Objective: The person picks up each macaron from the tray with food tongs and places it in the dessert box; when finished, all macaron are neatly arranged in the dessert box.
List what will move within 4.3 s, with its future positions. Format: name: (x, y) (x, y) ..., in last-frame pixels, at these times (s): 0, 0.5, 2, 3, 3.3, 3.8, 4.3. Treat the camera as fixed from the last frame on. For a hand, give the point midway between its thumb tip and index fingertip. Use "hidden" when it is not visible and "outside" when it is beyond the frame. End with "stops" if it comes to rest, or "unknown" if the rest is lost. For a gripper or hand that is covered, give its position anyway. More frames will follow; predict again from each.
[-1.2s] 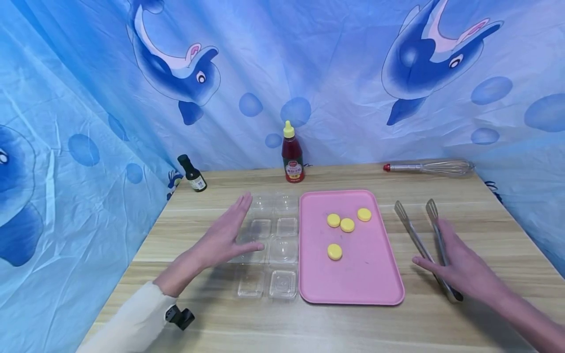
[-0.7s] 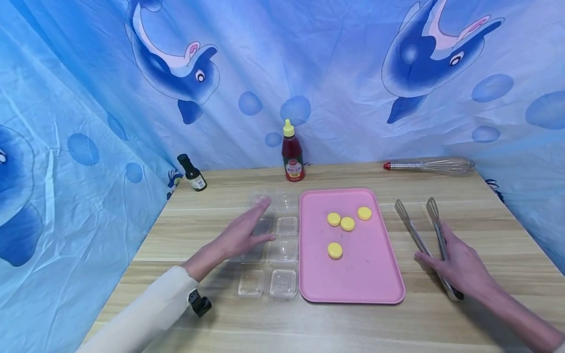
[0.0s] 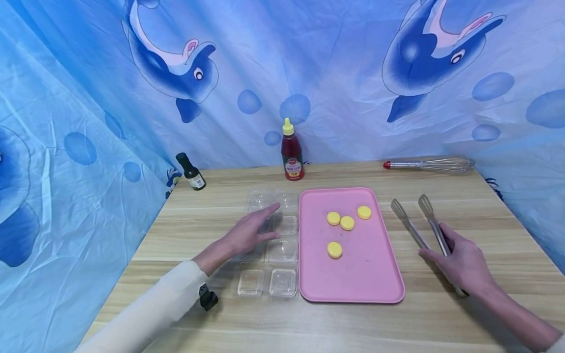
metal food tongs: (428, 237) (424, 233) (400, 229) (395, 226) (386, 217) (346, 215) (322, 222)
yellow macaron: (364, 212) (364, 212) (364, 212) (364, 210) (354, 204) (315, 204) (293, 214)
right hand: (429, 236) (426, 237) (404, 237) (400, 231) (392, 224) (350, 222) (327, 228)

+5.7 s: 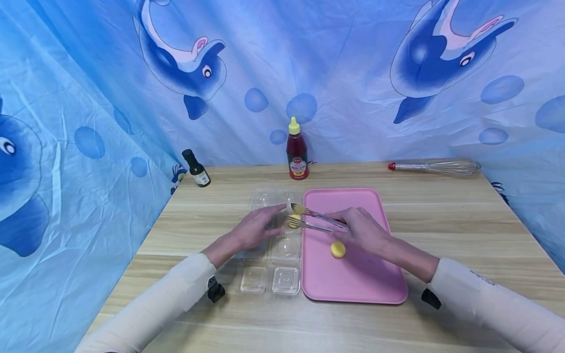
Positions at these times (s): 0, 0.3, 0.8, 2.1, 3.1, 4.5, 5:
metal food tongs: (321, 222) (321, 221) (318, 222) (373, 230) (383, 234) (358, 246) (336, 276)
yellow macaron: (351, 223) (351, 223) (351, 223) (351, 223) (351, 222) (321, 235) (296, 270)
left hand: (280, 219) (280, 219) (280, 220) (273, 247) (275, 279) stops
right hand: (325, 226) (323, 225) (322, 227) (378, 235) (387, 240) (364, 254) (339, 282)

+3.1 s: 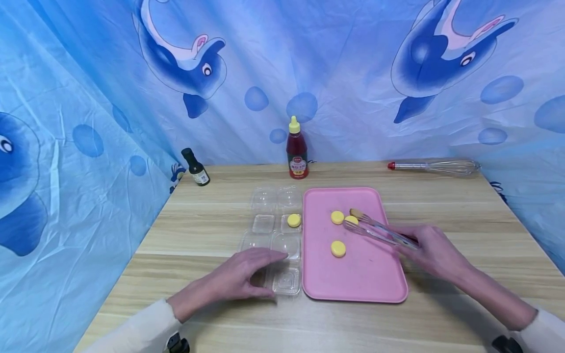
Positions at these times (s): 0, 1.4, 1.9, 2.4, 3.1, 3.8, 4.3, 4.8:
metal food tongs: (383, 233) (359, 245) (337, 276) (324, 279) (323, 278) (332, 271) (352, 242) (368, 222)
yellow macaron: (351, 222) (321, 234) (297, 269) (285, 275) stops
right hand: (388, 239) (365, 254) (340, 281) (328, 286) (328, 285) (338, 276) (356, 250) (374, 230)

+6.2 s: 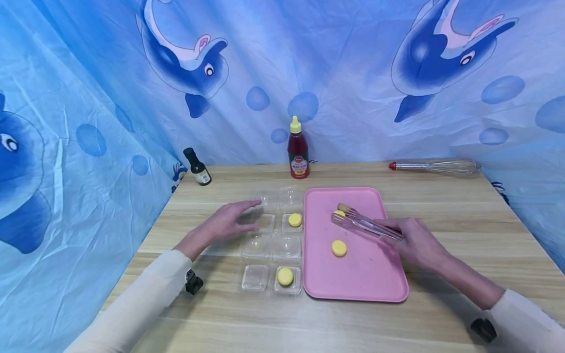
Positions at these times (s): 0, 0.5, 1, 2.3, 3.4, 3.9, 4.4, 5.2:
metal food tongs: (370, 225) (366, 219) (340, 217) (287, 220) (311, 217) (349, 225) (371, 243) (376, 249)
yellow macaron: (339, 215) (335, 211) (309, 209) (263, 217) stops
right hand: (376, 232) (372, 228) (346, 225) (290, 225) (316, 222) (354, 231) (378, 246) (382, 254)

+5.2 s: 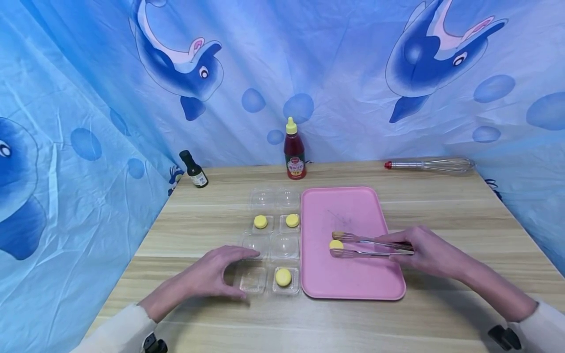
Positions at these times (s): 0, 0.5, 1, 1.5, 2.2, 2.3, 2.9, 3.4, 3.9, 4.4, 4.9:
metal food tongs: (373, 248) (374, 247) (372, 244) (361, 244) (327, 250) (322, 252) (297, 261) (289, 266) (288, 266) (288, 266) (303, 253)
yellow macaron: (336, 247) (337, 246) (334, 242) (321, 242) (289, 249) (283, 252) (261, 265) (254, 270) stops
right hand: (378, 253) (381, 252) (379, 250) (366, 250) (332, 254) (327, 256) (302, 265) (293, 269) (291, 270) (293, 270) (309, 256)

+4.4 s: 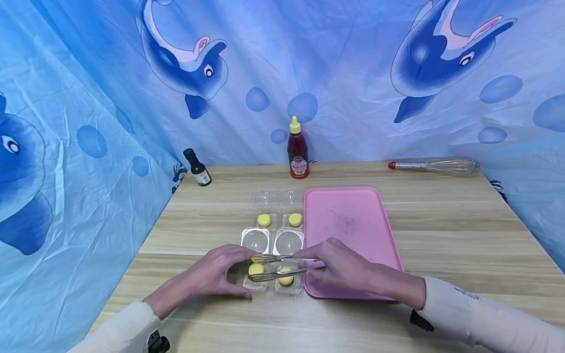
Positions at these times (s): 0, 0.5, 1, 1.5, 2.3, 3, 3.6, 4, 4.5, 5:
metal food tongs: (291, 266) (306, 253) (374, 213) (427, 220) (435, 238) stops
left hand: (249, 279) (251, 280) (250, 272) (245, 259) (245, 248) (243, 227) (254, 196) (270, 192) (277, 193) (279, 193)
right hand: (296, 269) (312, 255) (379, 223) (433, 230) (440, 236) (433, 215) (347, 194) (312, 191) (303, 190) (297, 191)

